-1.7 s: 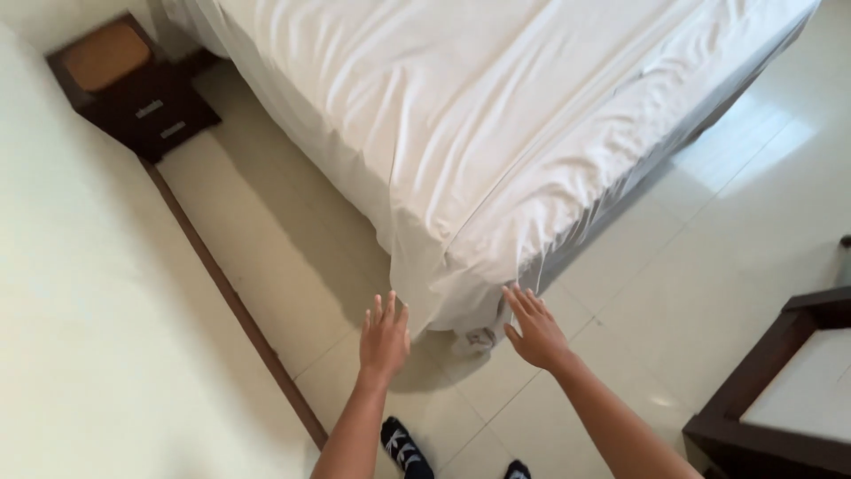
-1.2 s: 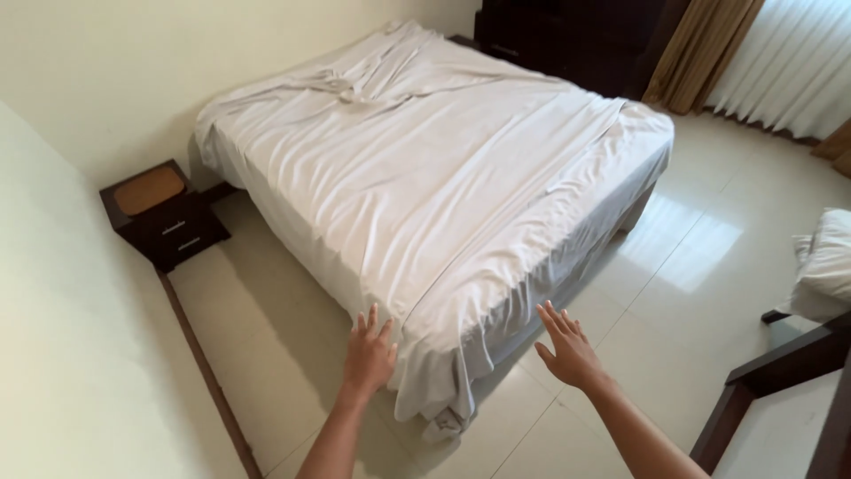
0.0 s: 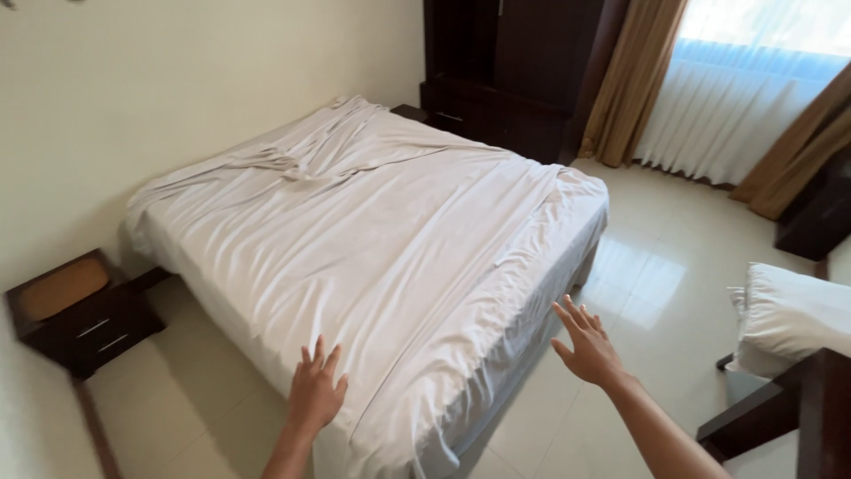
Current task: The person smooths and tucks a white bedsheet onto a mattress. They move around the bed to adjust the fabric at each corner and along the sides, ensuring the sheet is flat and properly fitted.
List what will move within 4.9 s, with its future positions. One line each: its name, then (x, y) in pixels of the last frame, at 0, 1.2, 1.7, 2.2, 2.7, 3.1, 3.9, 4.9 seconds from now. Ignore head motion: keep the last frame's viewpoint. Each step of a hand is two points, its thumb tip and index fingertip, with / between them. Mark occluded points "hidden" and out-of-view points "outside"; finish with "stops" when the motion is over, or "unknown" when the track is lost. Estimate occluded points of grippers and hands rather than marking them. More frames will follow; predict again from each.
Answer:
white bedsheet: (366, 246) (366, 246) (366, 246) (366, 246) (366, 246) (366, 246) (366, 246) (503, 146)
left hand: (345, 377)/(337, 345) (513, 231)/(505, 213) (551, 194)/(542, 179) (569, 160)/(561, 148) (561, 145)/(551, 133) (559, 146)/(546, 136) (537, 154)/(522, 150) (564, 167)/(547, 165)
right hand: (553, 341)/(553, 303) (676, 235)/(679, 212) (677, 191)/(677, 172) (673, 156)/(671, 140) (653, 132)/(648, 117) (629, 120)/(621, 107) (569, 120)/(557, 113) (566, 160)/(549, 158)

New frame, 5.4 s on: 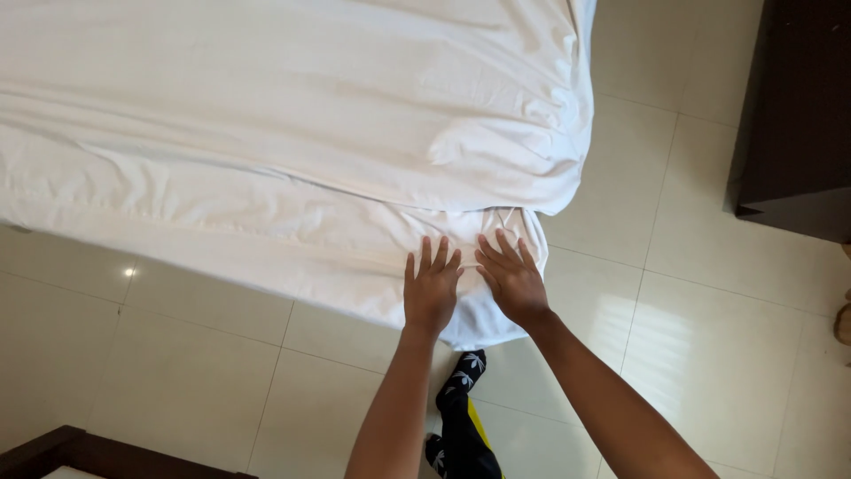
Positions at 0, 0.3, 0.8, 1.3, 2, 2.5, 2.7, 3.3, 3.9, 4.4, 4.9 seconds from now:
white bedsheet: (306, 120) (324, 101) (350, 108) (313, 135) (337, 160) (337, 160) (337, 160) (349, 153) (346, 162) (355, 166) (362, 169)
left hand: (460, 270)/(458, 253) (461, 282)/(459, 266) (460, 283)/(461, 267) (448, 312)/(440, 281) (432, 324)/(421, 294) (520, 318)/(513, 277) (536, 320)/(507, 274) (514, 321)/(509, 280) (455, 287)/(446, 261) (523, 317)/(509, 267) (506, 303)/(494, 264)
right hand: (480, 271)/(477, 254) (483, 281)/(479, 265) (486, 282)/(480, 267) (502, 293)/(502, 278) (525, 295)/(519, 263) (545, 312)/(535, 262) (548, 304)/(539, 263) (534, 303)/(527, 273) (526, 305)/(530, 261) (518, 288)/(507, 261) (516, 284)/(513, 247)

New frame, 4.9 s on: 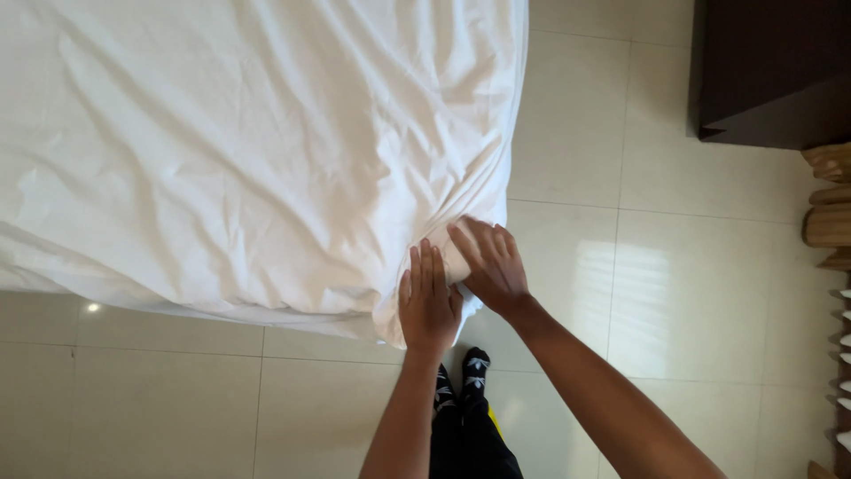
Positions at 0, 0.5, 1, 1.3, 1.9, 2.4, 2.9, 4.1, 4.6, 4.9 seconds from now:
white bedsheet: (266, 153) (274, 130) (251, 154) (246, 178) (269, 173) (303, 196) (306, 191) outside stops
left hand: (451, 288)/(434, 248) (453, 295)/(439, 257) (445, 293)/(429, 257) (432, 298)/(416, 261) (477, 288)/(465, 253) (511, 312)/(529, 280) (528, 343)/(553, 309) (501, 405)/(506, 366) outside/(358, 451) outside
right hand: (462, 267)/(454, 227) (461, 213)/(429, 197) (435, 207)/(414, 190) (426, 217)/(400, 196) (487, 235)/(460, 204) (558, 280)/(528, 251) (586, 315)/(550, 282) (651, 409)/(655, 358) outside outside

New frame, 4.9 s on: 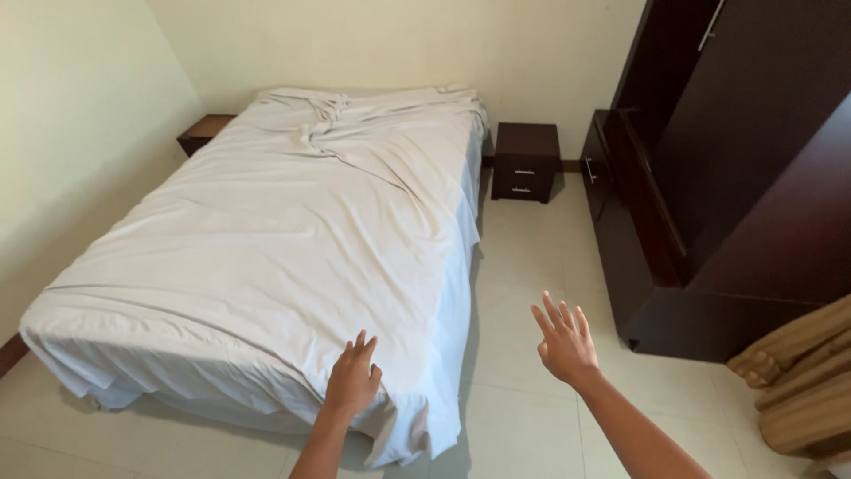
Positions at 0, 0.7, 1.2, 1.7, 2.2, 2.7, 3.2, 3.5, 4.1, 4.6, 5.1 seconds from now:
left hand: (374, 367)/(373, 338) (278, 287)/(277, 262) (281, 247)/(280, 223) (314, 214)/(313, 192) (340, 177)/(339, 159) (360, 148)/(356, 132) (384, 119)/(378, 106) (394, 112)/(386, 99) (416, 93)/(406, 83) (401, 79)/(391, 70) (394, 76)/(384, 68)
right hand: (550, 341)/(535, 305) (466, 254)/(461, 224) (470, 220)/(467, 192) (490, 185)/(486, 160) (505, 156)/(502, 132) (507, 111)/(503, 93) (521, 84)/(516, 73) (520, 72)/(514, 63) (515, 52)/(508, 42) (486, 40)/(479, 32) (470, 36)/(463, 30)

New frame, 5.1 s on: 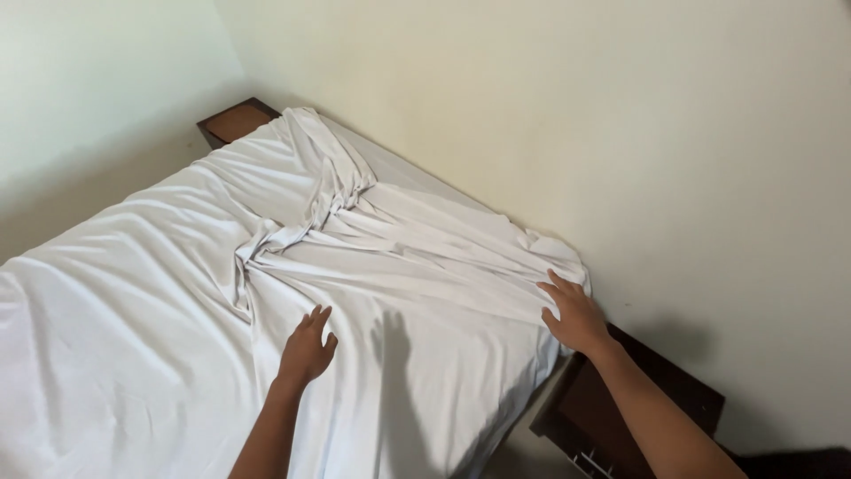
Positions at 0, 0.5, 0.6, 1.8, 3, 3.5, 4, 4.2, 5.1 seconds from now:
white bedsheet: (259, 306) (259, 306) (259, 306) (259, 306) (346, 264) (341, 239) (344, 228) (346, 229) (364, 238)
left hand: (332, 336)/(327, 307) (342, 345)/(332, 319) (344, 349)/(333, 324) (396, 330)/(380, 316) (416, 268)/(399, 251) (423, 245)/(408, 224) (431, 250)/(407, 236) (434, 258)/(411, 244) (471, 287)/(448, 271)
right hand: (545, 311)/(538, 284) (536, 284)/(526, 260) (531, 281)/(520, 259) (500, 263)/(489, 244) (424, 262)/(420, 235) (435, 252)/(421, 232) (468, 217)/(451, 203) (470, 220)/(455, 200) (446, 251)/(423, 251)

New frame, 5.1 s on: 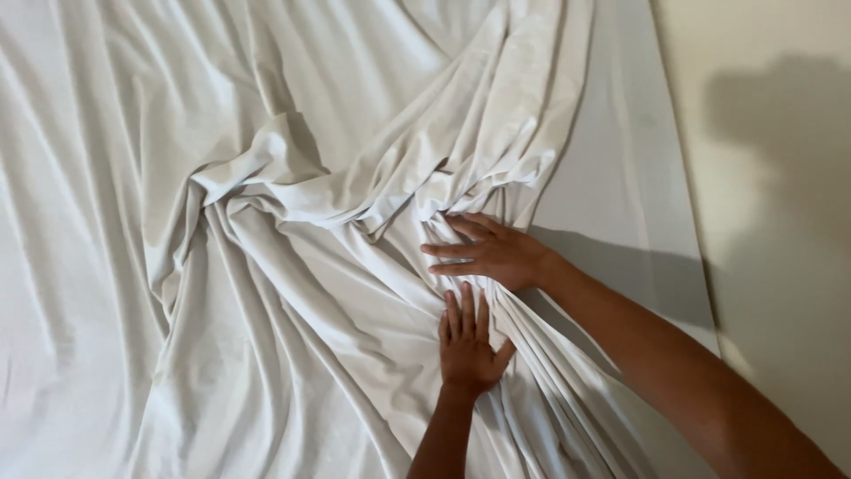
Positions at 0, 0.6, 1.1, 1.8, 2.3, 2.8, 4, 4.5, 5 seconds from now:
white bedsheet: (306, 239) (297, 262) (363, 246) (394, 243) (419, 248) (419, 248) (435, 209) (475, 190) (488, 188)
left hand: (513, 339)/(479, 293) (505, 341)/(471, 295) (560, 325)/(556, 280) (634, 344)/(617, 294) (642, 336)/(655, 289) (688, 304)/(688, 250) (682, 337)/(709, 288) (679, 332)/(684, 286) (680, 293)/(678, 246)
right hand: (482, 273)/(432, 267) (474, 280)/(440, 277) (596, 272)/(583, 257) (687, 292)/(654, 255) (655, 331)/(690, 274) (700, 299)/(706, 265) (678, 353)/(738, 313) (675, 333)/(723, 296) (677, 294)/(722, 255)

